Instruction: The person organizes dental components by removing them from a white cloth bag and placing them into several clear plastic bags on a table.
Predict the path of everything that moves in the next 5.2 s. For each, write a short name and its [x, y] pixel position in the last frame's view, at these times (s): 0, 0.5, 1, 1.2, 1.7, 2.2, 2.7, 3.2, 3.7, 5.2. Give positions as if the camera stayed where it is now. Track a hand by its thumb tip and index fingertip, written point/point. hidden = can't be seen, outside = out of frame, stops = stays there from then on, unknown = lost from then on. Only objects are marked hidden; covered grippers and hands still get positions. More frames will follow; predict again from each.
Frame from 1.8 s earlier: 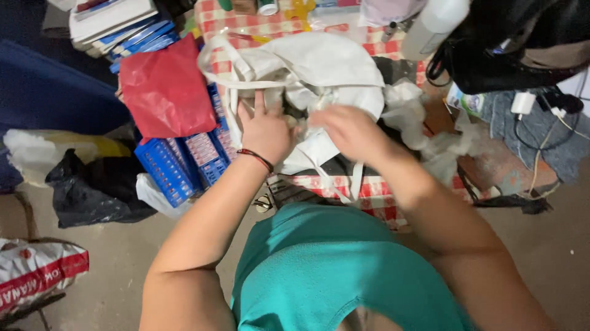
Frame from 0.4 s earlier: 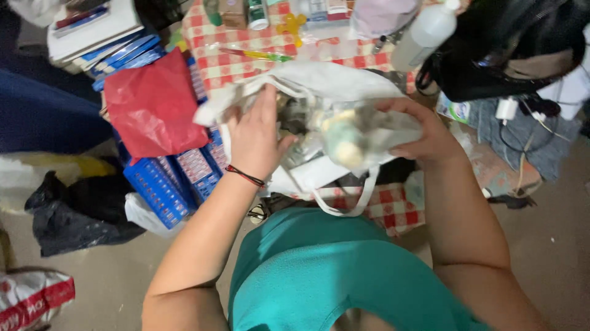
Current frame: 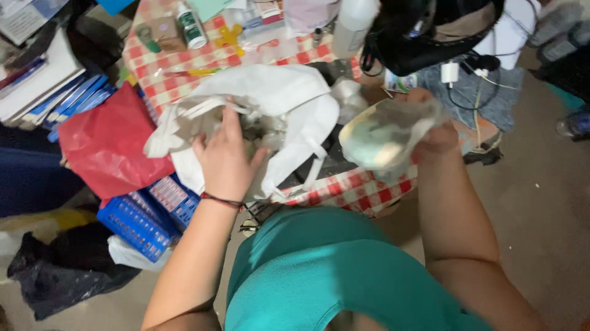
white cloth tote bag: [258, 120] [255, 121] [235, 126] [235, 128] [243, 132] [252, 131] [258, 127] [260, 128] [249, 125] [260, 128]
clear bag with cream and green casts and white label: [383, 133] [391, 104] [396, 72] [355, 73] [324, 117] hidden hidden hidden hidden hidden
small clear bag with pink and green cast: hidden hidden hidden hidden hidden hidden hidden [291, 116] [301, 97] [311, 51]
left hand: [265, 153]/[228, 103] [296, 165]/[276, 133] [241, 160]/[252, 128] [241, 162]/[250, 136] [256, 174]/[264, 155] [321, 200]/[302, 170] [233, 167]/[219, 116] [237, 136]/[219, 82] [274, 131]/[266, 107] [302, 186]/[290, 157]
right hand: [400, 131]/[407, 110] [423, 92]/[411, 95] [433, 44]/[416, 48] [373, 54]/[365, 43] [312, 108]/[309, 107] [317, 51]/[315, 47] [290, 115]/[279, 93] [300, 137]/[293, 109] [312, 48]/[285, 60] [301, 49]/[313, 46]

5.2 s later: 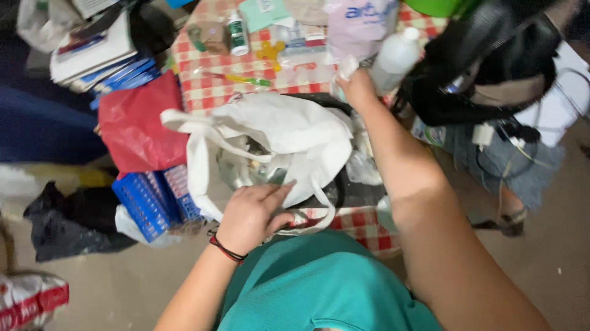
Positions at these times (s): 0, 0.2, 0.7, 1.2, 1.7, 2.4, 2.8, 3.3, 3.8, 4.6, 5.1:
white cloth tote bag: [269, 152] [268, 149] [275, 140] [277, 141] [274, 147] [268, 140] [273, 143] [270, 148] [262, 148] [260, 143] [260, 143]
small clear bag with pink and green cast: [345, 81] [332, 85] stops
clear bag with pale dental casts: hidden hidden hidden hidden hidden [393, 157] [357, 180] [359, 181] [351, 186] stops
clear bag with green dental cast: hidden hidden hidden hidden hidden hidden hidden hidden [266, 185] [342, 184] [449, 205]
left hand: [295, 218]/[291, 186] [287, 207]/[283, 180] [257, 136]/[274, 94] [274, 160]/[280, 135] [268, 179]/[267, 172] [232, 117]/[215, 75] [253, 165]/[261, 126] [254, 195]/[265, 174] [265, 230]/[263, 219] [320, 190]/[322, 161] [306, 207]/[316, 172]
right hand: [335, 77]/[348, 77] [325, 89]/[336, 74] [273, 152]/[270, 153] [307, 149]/[305, 137] [293, 169]/[298, 142] [413, 205]/[419, 130] [340, 212]/[353, 180] [355, 201]/[356, 198] [284, 171]/[289, 165] [396, 143]/[383, 145] [466, 184]/[465, 195]

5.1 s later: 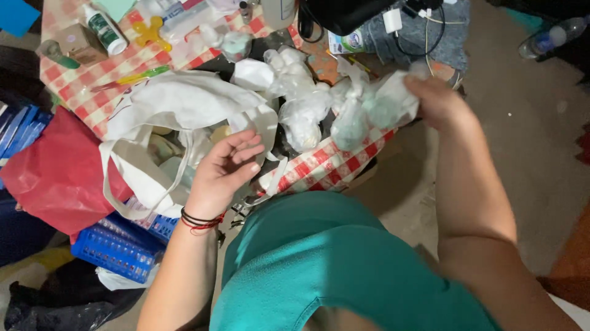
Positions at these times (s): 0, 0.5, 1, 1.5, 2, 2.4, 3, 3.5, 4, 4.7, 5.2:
white cloth tote bag: [184, 129] [184, 129] [192, 135] [184, 143] [183, 137] [183, 137] [183, 137] [191, 141] [190, 139] [190, 133] [194, 136]
clear bag with green dental cast: [389, 103] [354, 122] stops
knotted clear bag with mint cast: hidden hidden [216, 164] [223, 144] [268, 126] [302, 126] [341, 94] [282, 101] [286, 87] [218, 52] [214, 56]
left hand: [257, 170]/[250, 133] [239, 175]/[234, 152] [209, 177]/[181, 146] [212, 199]/[182, 158] [262, 158]/[244, 123] [287, 157]/[275, 124] [272, 164]/[267, 138] [250, 191]/[226, 155] [236, 184]/[239, 167] [245, 196]/[229, 170] [192, 163]/[189, 138]
right hand: [396, 76]/[401, 88] [367, 103]/[380, 95] [215, 159]/[204, 148] [222, 142]/[202, 125] [276, 78]/[266, 74] [304, 79]/[292, 83] [357, 51]/[351, 46] [280, 121]/[281, 111] [292, 109]/[294, 100] [226, 39]/[225, 25] [220, 79]/[218, 78]

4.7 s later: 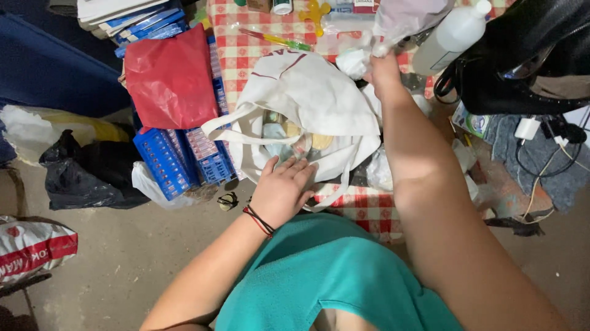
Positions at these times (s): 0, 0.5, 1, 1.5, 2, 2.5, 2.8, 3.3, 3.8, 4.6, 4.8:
white cloth tote bag: [304, 115] [302, 118] [301, 115] [304, 112] [295, 115] [285, 117] [290, 115] [290, 115] [290, 115] [290, 115] [300, 115]
light blue plastic bag of casts: [275, 138] [275, 138] [275, 138] [278, 150] [278, 140] [336, 127] [364, 145] [414, 167] [523, 178] [511, 190] [507, 195]
left hand: [311, 194]/[314, 165] [289, 140]/[301, 119] [274, 133]/[280, 76] [268, 157]/[275, 132] [250, 170]/[251, 129] [291, 174]/[282, 131] [340, 167]/[349, 140] [388, 189]/[394, 154] [351, 191]/[363, 155] [319, 193]/[326, 176] [268, 149]/[265, 137]
right hand: [370, 56]/[376, 45] [363, 91]/[361, 88] [337, 141]/[330, 122] [286, 169]/[281, 129] [291, 139]/[289, 121] [372, 79]/[373, 90] [403, 101]/[394, 87] [403, 170]/[429, 139] [532, 169]/[549, 173] [491, 187]/[523, 207] [450, 151]/[459, 141]

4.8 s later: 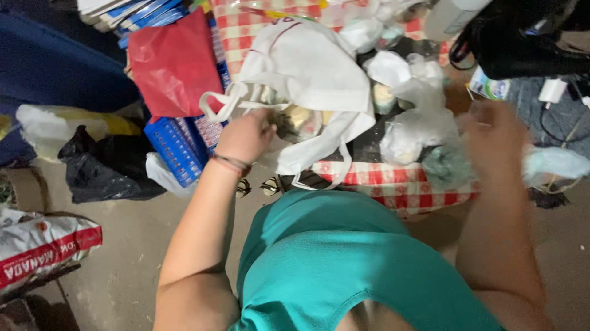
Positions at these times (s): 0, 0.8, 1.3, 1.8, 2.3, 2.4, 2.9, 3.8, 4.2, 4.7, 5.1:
white cloth tote bag: [304, 92] [292, 85] [287, 86] [282, 86] [282, 86] [282, 86] [282, 86] [282, 86] [282, 89] [288, 90] [287, 95]
clear bag with pale dental casts: [408, 136] [408, 136] [408, 136] [408, 136] [408, 136] [408, 136] [408, 136] [394, 143] [401, 139] stops
clear bag with ivory dental cast: hidden [264, 108] [258, 95] [344, 90] [364, 160] [367, 160] [364, 137] [365, 126] stops
clear bag with white contents: hidden hidden hidden hidden hidden hidden hidden hidden [281, 94] [274, 118] [296, 104]
left hand: [273, 128]/[270, 117] [247, 110]/[244, 86] [240, 106]/[239, 72] [313, 126]/[292, 79] [355, 152]/[351, 134] [369, 160]/[361, 142] [357, 124]/[347, 111] [369, 145]/[370, 125] [287, 159]/[282, 154] [284, 162]/[270, 147] [287, 152]/[274, 142]
right hand: [464, 119]/[475, 108] [240, 98]/[272, 73] [263, 131]/[276, 89] [353, 93]/[350, 80] [398, 172]/[390, 134] [365, 184]/[367, 161] [364, 144]/[375, 130] [398, 124]/[425, 112] [270, 126]/[280, 110] [283, 131]/[290, 103] [315, 108]/[315, 99]

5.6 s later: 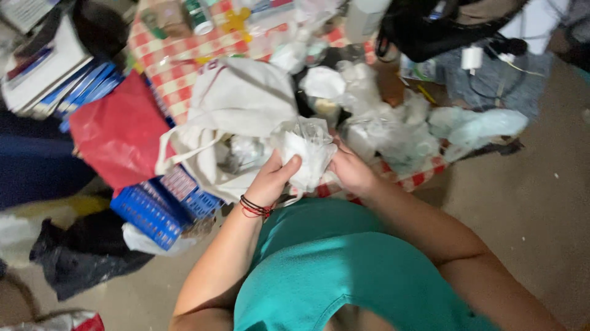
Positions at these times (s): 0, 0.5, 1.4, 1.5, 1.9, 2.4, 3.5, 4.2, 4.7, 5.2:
white cloth tote bag: [235, 124] [235, 124] [235, 124] [235, 124] [245, 116] [240, 121] [234, 127] stops
clear bag with white contents: [305, 152] [366, 130] [402, 84] [398, 83] [391, 88] stops
wrapped yellow and mint dental casts: hidden hidden [247, 145] [247, 145] [251, 148] [240, 149] [291, 147] [312, 166] [314, 171] [318, 182]
left hand: [300, 154]/[298, 139] [348, 155]/[342, 128] [303, 183]/[308, 166] [268, 166]/[271, 157] [249, 144]/[250, 124] [251, 161]/[239, 133] [304, 167]/[279, 126] [295, 161]/[300, 140] [297, 168]/[303, 143] [303, 183]/[309, 144]
right hand: [324, 140]/[312, 132] [367, 128]/[361, 118] [400, 80]/[423, 87] [400, 81]/[422, 75] [259, 142]/[253, 134] [277, 145]/[263, 126] [315, 162]/[303, 123] [336, 157]/[326, 125] [339, 168]/[332, 129] [340, 169]/[328, 145]

